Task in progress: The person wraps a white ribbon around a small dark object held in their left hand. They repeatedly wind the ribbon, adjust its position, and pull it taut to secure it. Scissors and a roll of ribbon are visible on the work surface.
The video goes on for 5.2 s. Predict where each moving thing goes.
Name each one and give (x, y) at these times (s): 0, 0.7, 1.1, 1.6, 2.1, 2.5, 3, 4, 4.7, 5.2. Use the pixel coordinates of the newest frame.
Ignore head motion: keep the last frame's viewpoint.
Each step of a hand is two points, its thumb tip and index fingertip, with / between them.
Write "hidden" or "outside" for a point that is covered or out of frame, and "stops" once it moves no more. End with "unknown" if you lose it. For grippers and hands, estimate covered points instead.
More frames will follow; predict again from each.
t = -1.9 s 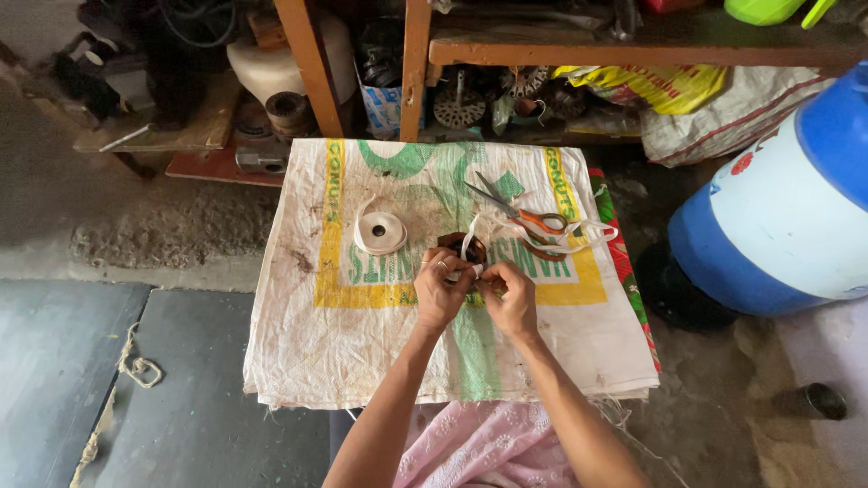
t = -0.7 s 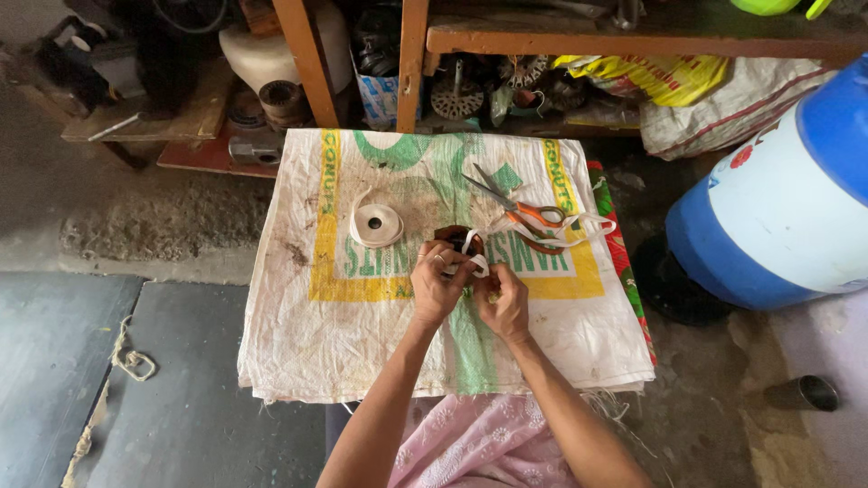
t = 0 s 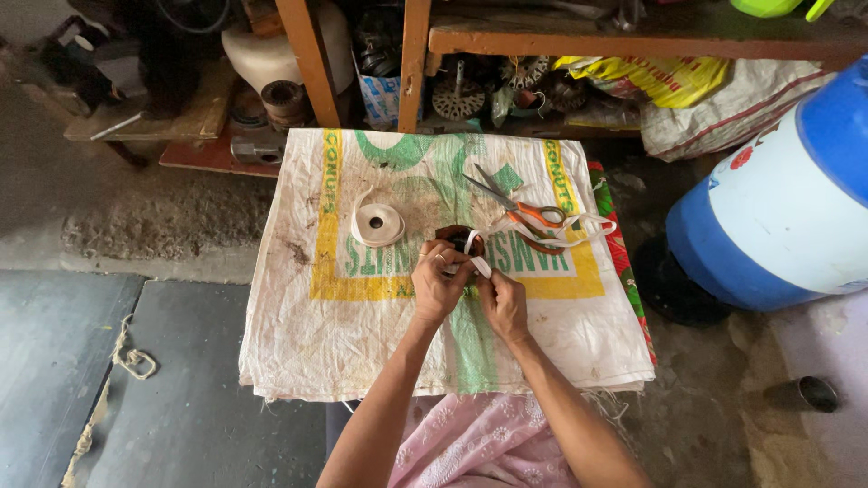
white ribbon strip: (480, 264) (480, 265) (481, 266) (479, 268) (480, 265) (477, 263) (476, 263) (457, 245) stops
right hand: (482, 276)/(487, 285) (481, 279)/(487, 279) (481, 277)/(489, 280) (482, 282)/(486, 279) (482, 277)/(485, 285) (481, 273)/(482, 285) (471, 248)/(463, 236) (449, 231)/(453, 231) (454, 222)/(459, 221) (452, 216)/(458, 217)

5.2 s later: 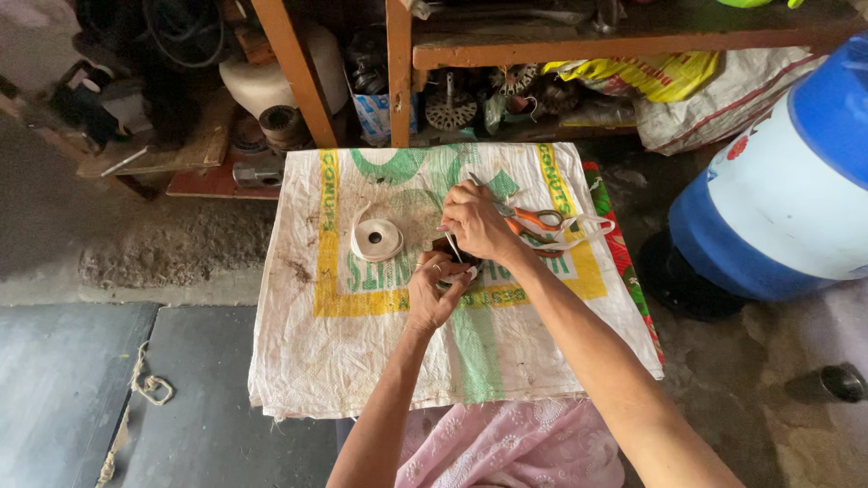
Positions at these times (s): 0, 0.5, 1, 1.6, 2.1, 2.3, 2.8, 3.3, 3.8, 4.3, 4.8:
white ribbon strip: (454, 248) (454, 246) (456, 243) (458, 246) (459, 244) (459, 243) (459, 244) (466, 244) (456, 246) (457, 232) (462, 224)
left hand: (468, 277)/(466, 265) (473, 278)/(465, 265) (466, 258)/(454, 257) (459, 250)/(450, 259) (461, 250)/(452, 258) (460, 250)/(453, 255) (459, 248)/(450, 255) (464, 249)/(457, 255) (457, 234)/(452, 241) (458, 197)/(459, 207) (465, 181)/(463, 189)
right hand: (443, 225)/(449, 225) (444, 227)/(452, 228) (448, 222)/(454, 225) (471, 286)/(474, 280) (472, 281)/(474, 280) (470, 284)/(473, 280) (469, 286)/(471, 281) (474, 271)/(474, 258) (454, 285)/(487, 249) (438, 285)/(476, 241) (450, 291)/(446, 231)

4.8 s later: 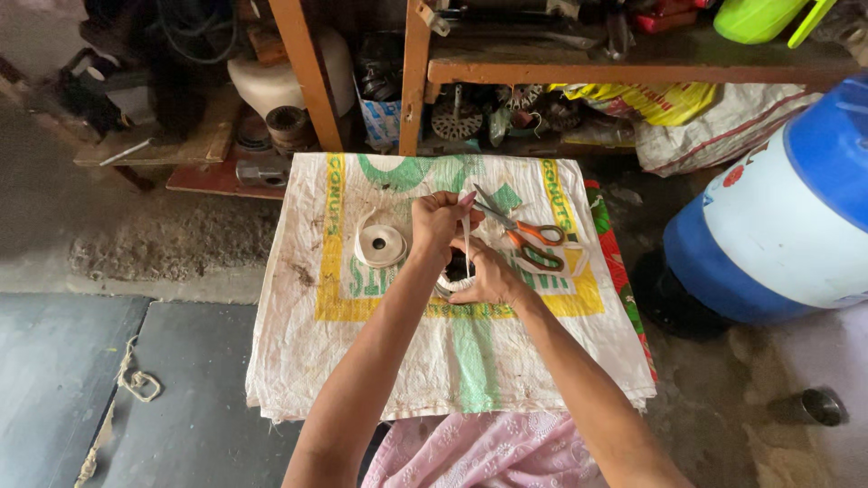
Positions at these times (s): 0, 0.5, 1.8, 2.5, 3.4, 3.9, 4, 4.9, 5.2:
white ribbon strip: (467, 236) (473, 246) (484, 225) (462, 262) (461, 242) (454, 241) (448, 254) (452, 257) (457, 263)
left hand: (472, 194)/(470, 202) (490, 211)/(488, 216) (555, 152)/(545, 134) (446, 281)/(455, 256) (462, 271)/(456, 268) (440, 237)/(439, 240) (439, 236)/(438, 238) (449, 224)/(446, 229) (464, 236)/(450, 249)
right hand: (450, 302)/(449, 242) (430, 292)/(468, 244) (453, 271)/(457, 272) (461, 247)/(459, 259) (463, 203)/(454, 213) (477, 242)/(478, 242) (465, 263)/(468, 259) (457, 269)/(460, 272) (462, 270)/(460, 266)

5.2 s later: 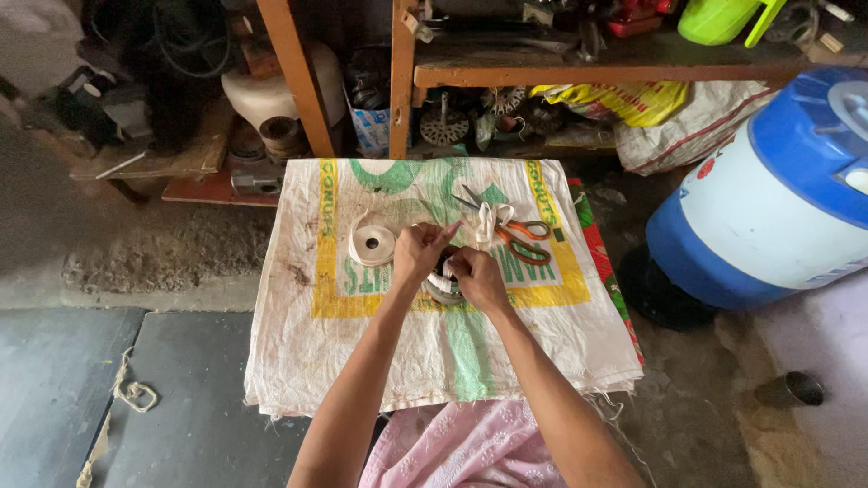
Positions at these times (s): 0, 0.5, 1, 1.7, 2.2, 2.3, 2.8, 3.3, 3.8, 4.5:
left hand: (454, 231)/(441, 244) (448, 274)/(441, 266) (451, 278)/(447, 274) (453, 254)/(449, 253) (455, 249)/(452, 252) (456, 248)/(451, 252) (451, 305)/(443, 272) (444, 294)/(445, 272) stops
right hand: (453, 263)/(451, 260) (453, 264)/(454, 268) (453, 262)/(454, 268) (443, 279)/(453, 264) (440, 272)/(446, 270) (440, 271)/(445, 269) (446, 260)/(448, 263) (449, 255)/(451, 256) (452, 252)/(454, 263) (455, 252)/(453, 262)

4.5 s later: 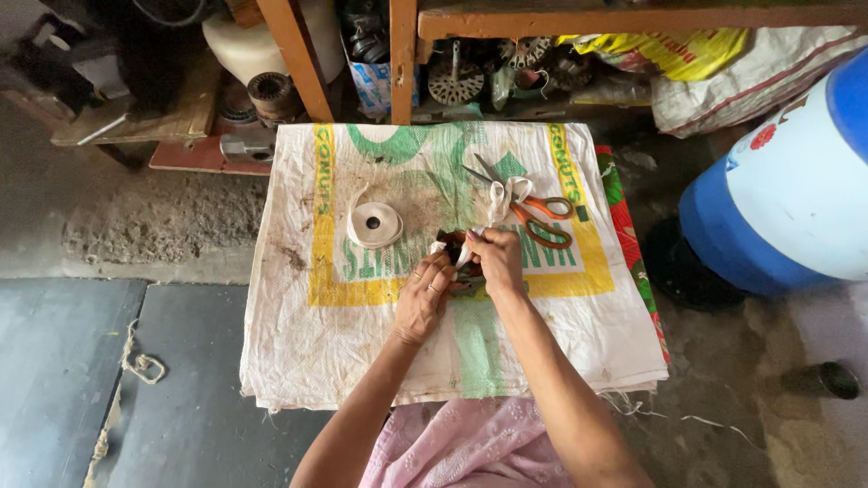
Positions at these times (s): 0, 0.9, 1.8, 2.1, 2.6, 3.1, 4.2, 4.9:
left hand: (449, 282)/(453, 267) (474, 292)/(456, 260) (461, 285)/(459, 264) (462, 285)/(456, 267) (466, 284)/(454, 264) (462, 284)/(454, 265) (469, 276)/(460, 266) (471, 276)/(471, 270)

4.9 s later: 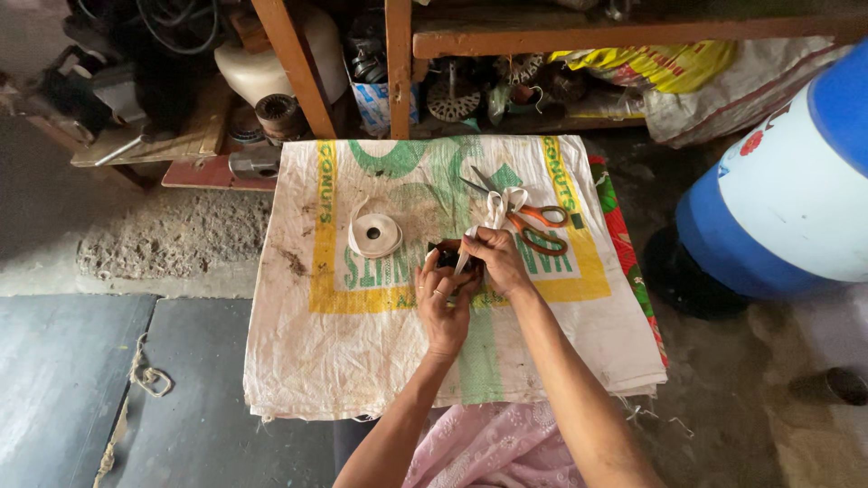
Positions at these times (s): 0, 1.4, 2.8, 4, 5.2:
white ribbon strip: (464, 255) (465, 254) (463, 259) (477, 261) (492, 298)
left hand: (466, 287)/(466, 280) (467, 288)/(473, 277) (473, 284)/(446, 253) (471, 284)/(457, 272) (459, 284)/(457, 278)
right hand: (464, 237)/(460, 246) (466, 243)/(465, 254) (464, 245)/(461, 254) (473, 279)/(471, 275) (524, 316)/(515, 310)

